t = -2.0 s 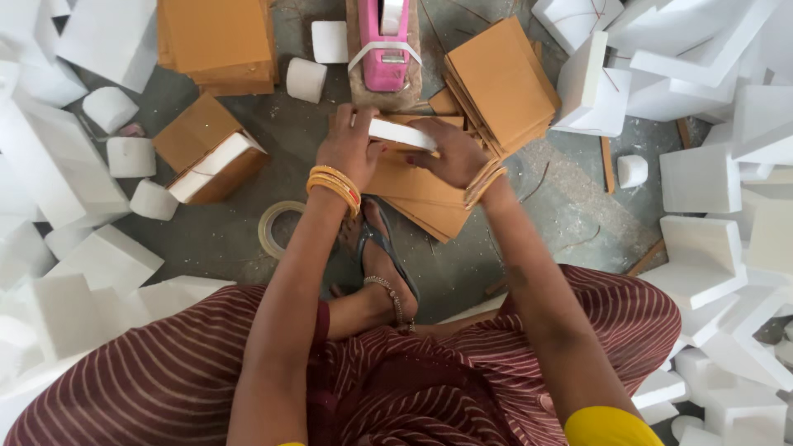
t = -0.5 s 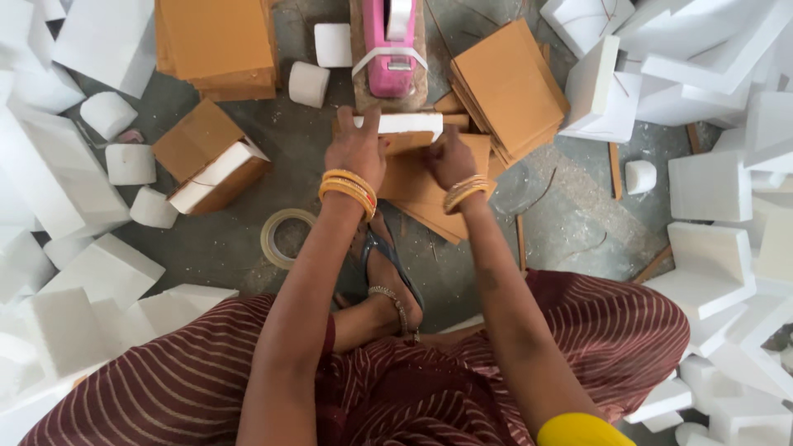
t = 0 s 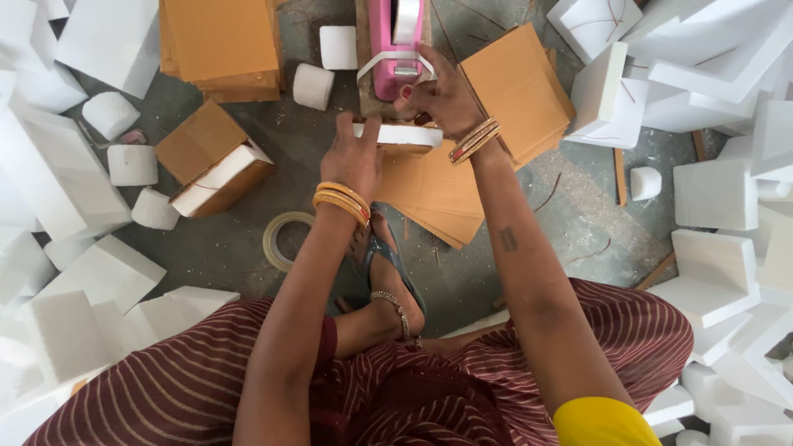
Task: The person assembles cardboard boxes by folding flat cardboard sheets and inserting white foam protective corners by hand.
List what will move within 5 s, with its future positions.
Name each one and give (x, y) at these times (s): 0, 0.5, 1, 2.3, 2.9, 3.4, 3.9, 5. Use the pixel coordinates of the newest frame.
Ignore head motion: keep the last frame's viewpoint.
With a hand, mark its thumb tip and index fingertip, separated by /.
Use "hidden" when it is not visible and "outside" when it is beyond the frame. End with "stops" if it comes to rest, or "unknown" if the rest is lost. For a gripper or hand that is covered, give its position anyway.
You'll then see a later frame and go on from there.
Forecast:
cardboard-lined foam corner: (394, 136) (401, 141) (405, 163) (429, 188) (472, 210) (567, 266) hidden hidden
white L-shaped foam corner: (774, 139) (774, 139) (774, 139) (774, 139) (774, 139) (774, 139) hidden (500, 204)
long brown cardboard sheet: (428, 186) (428, 186) (428, 186) (428, 186) (428, 186) (428, 186) (428, 186) (416, 164)
left hand: (380, 153)/(375, 117) (382, 156)/(379, 125) (392, 175)/(386, 144) (374, 176)/(369, 166) (440, 186)/(393, 137) (419, 220)/(411, 191) (417, 209)/(406, 186) (393, 188)/(372, 156)
right hand: (406, 93)/(418, 47) (407, 97)/(423, 49) (406, 133)/(402, 93) (445, 192)/(449, 169) (455, 219)/(478, 175) (561, 239)/(578, 197) unknown

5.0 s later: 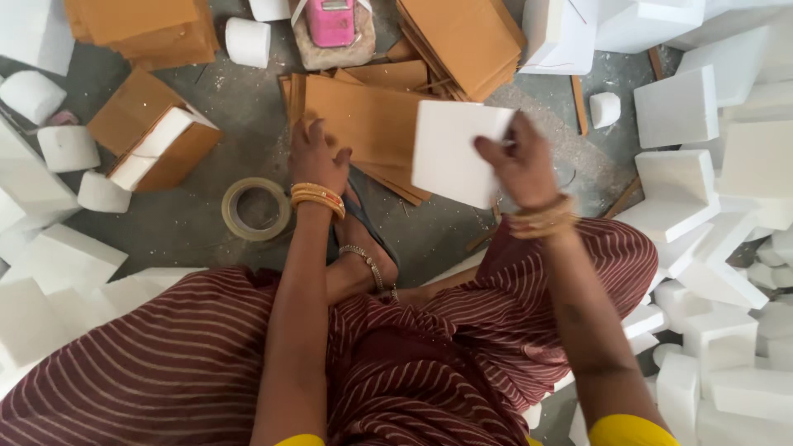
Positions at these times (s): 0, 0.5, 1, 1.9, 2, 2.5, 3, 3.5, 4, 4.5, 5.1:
white L-shaped foam corner: (461, 151) (404, 118) (404, 131) (374, 111) (371, 105) (359, 109) (346, 133) (357, 127) (358, 99) (343, 117) (352, 101)
long brown cardboard sheet: (365, 121) (331, 117) (319, 118) (366, 124) (361, 114) hidden hidden hidden hidden hidden hidden
brown cardboard sheet: (465, 35) (465, 35) (465, 35) (465, 35) (465, 35) (465, 35) (465, 35) (416, 6) (375, 127) (374, 135) (345, 149)
left hand: (348, 151)/(319, 120) (333, 131)/(311, 110) (396, 147)/(370, 121) (337, 151)/(323, 114) (332, 144)/(316, 112) (322, 125)/(292, 102) (332, 114)/(324, 81) (337, 101)/(325, 64) (346, 96)/(344, 60) (329, 138)/(345, 74) (319, 114)/(324, 83)
right hand: (481, 138)/(492, 126) (393, 99)/(416, 85) (377, 127)/(379, 101) (408, 135)/(428, 117) (404, 134)/(423, 107) (386, 143)/(401, 124) (390, 150)/(411, 150) (404, 62)/outside (368, 159)/(403, 102) (379, 143)/(394, 98) (340, 126)/(370, 74)

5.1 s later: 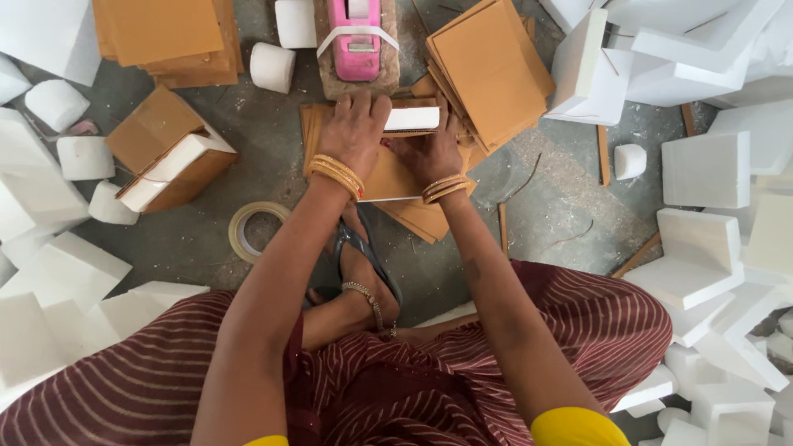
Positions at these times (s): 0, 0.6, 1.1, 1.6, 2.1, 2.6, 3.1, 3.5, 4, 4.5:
white L-shaped foam corner: (399, 121) (402, 118) (402, 119) (404, 118) (382, 115) (379, 113) (378, 112) (386, 104) (388, 109) (385, 119)
brown cardboard sheet: (388, 171) (393, 168) (394, 169) (397, 172) (374, 168) (376, 160) (372, 159) (369, 161) (377, 161) (376, 162)
left hand: (369, 135)/(380, 107) (372, 128)/(379, 106) (373, 132)/(382, 105) (378, 140)/(385, 94) (350, 123)/(350, 100) (353, 124)/(348, 104) (356, 124)/(350, 105) (360, 120)/(359, 96) (358, 126)/(362, 101) (365, 133)/(363, 111)
right hand: (386, 147)/(422, 101) (393, 140)/(424, 84) (401, 138)/(417, 105) (410, 137)/(421, 108) (390, 136)/(395, 106) (399, 129)/(392, 98) (376, 36)/(383, 51) (389, 144)/(391, 145) (392, 134)/(420, 98) (383, 78)/(397, 37)

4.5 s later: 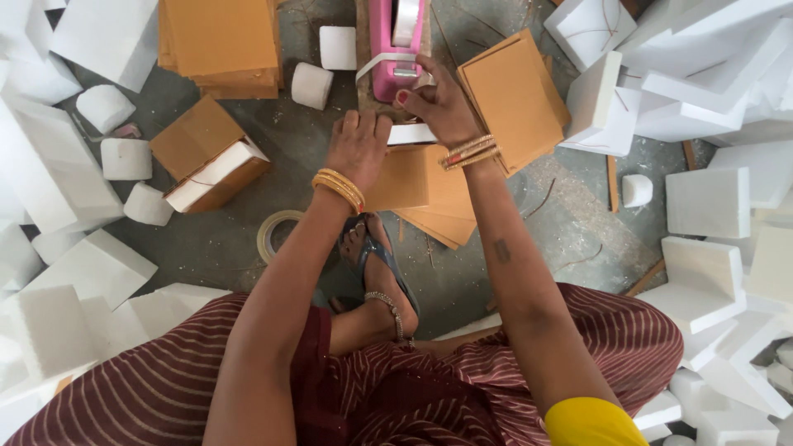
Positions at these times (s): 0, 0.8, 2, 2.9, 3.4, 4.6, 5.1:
white L-shaped foam corner: (404, 135) (411, 165) (405, 149) (393, 130) (400, 124) (400, 126) (405, 118)
brown cardboard sheet: (398, 177) (401, 194) (393, 185) (390, 166) (397, 169) (399, 170) (390, 170)
left hand: (383, 147)/(384, 127) (389, 165)/(394, 145) (379, 157)/(378, 133) (410, 208)/(401, 208) (383, 147)/(377, 89) (387, 143)/(374, 115) (376, 136)/(378, 108)
right hand: (405, 97)/(419, 59) (407, 139)/(425, 107) (399, 173)/(442, 139) (423, 141)/(417, 105) (411, 143)/(407, 90) (409, 44)/(412, 57) (403, 152)/(404, 153)

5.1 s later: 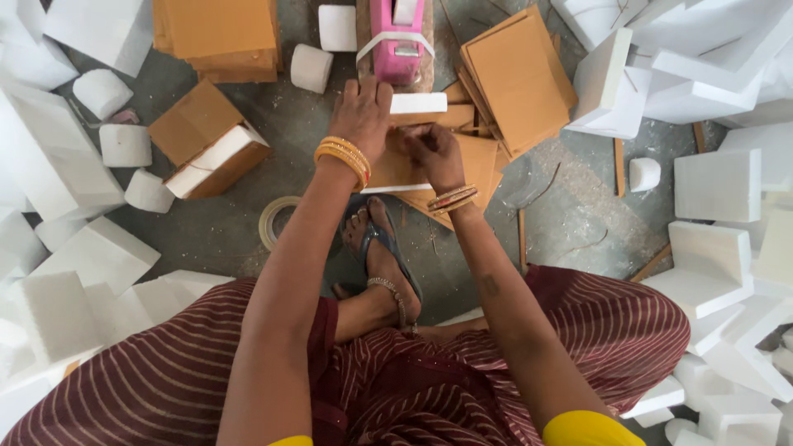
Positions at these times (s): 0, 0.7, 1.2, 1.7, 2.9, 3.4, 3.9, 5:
white L-shaped foam corner: (411, 105) (410, 113) (408, 116) (415, 164) (405, 126) (407, 132) (415, 102) (400, 121)
brown cardboard sheet: (396, 159) (403, 159) (403, 157) (406, 186) (400, 148) (409, 147) (415, 121) hidden
left hand: (382, 124)/(384, 94) (377, 120)/(381, 102) (379, 124)/(382, 110) (389, 158)/(395, 139) (392, 143)/(386, 97) (389, 140)/(380, 103) (390, 116)/(380, 84) (383, 135)/(376, 99)
right hand: (410, 140)/(411, 141) (446, 107)/(453, 78) (405, 79)/(420, 31) (411, 133)/(432, 82) (417, 153)/(415, 115) (416, 27)/(419, 46) (412, 148)/(413, 148) (403, 80)/(420, 35)

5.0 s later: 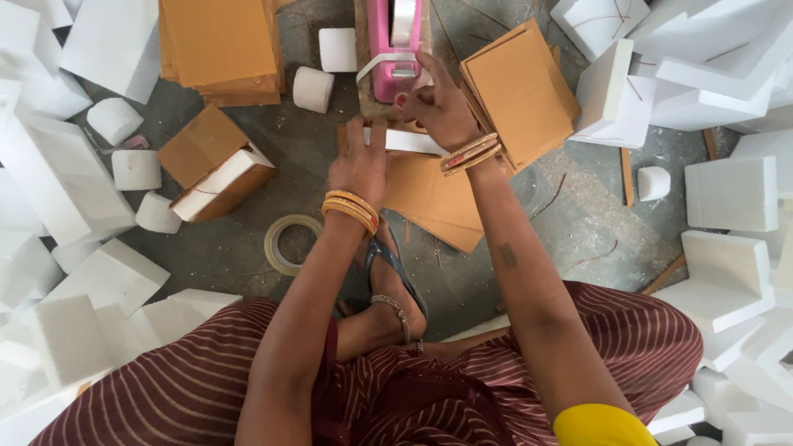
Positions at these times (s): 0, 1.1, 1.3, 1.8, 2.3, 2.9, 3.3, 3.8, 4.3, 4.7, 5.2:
white L-shaped foam corner: (404, 141) (408, 149) (408, 139) (404, 128) (392, 137) (441, 181) (447, 186) (439, 203) (434, 183) (439, 203) (468, 261)
long brown cardboard sheet: hidden hidden hidden hidden hidden (397, 181) (403, 183) (409, 192) (448, 171) hidden hidden
brown cardboard sheet: hidden hidden (407, 156) (403, 144) (399, 155) (463, 201) (469, 203) (444, 220) (446, 201) (434, 235) (476, 261)
left hand: (387, 156)/(379, 121) (394, 164)/(387, 128) (386, 153)/(379, 115) (380, 146)/(375, 108) (370, 146)/(358, 112) (375, 206)/(371, 184) (366, 216)/(362, 202) (430, 224)/(409, 167) (432, 199)/(423, 155) (433, 212)/(419, 182) (410, 190)/(407, 173)
right hand: (405, 102)/(420, 56) (410, 127)/(432, 77) (443, 119)/(473, 88) (390, 154)/(445, 99) (400, 159)/(432, 119) (474, 215)/(504, 179) (480, 219)/(510, 188) (468, 233)/(499, 188) (470, 225)/(493, 180) (471, 227)/(491, 198) (516, 239)/(533, 219)

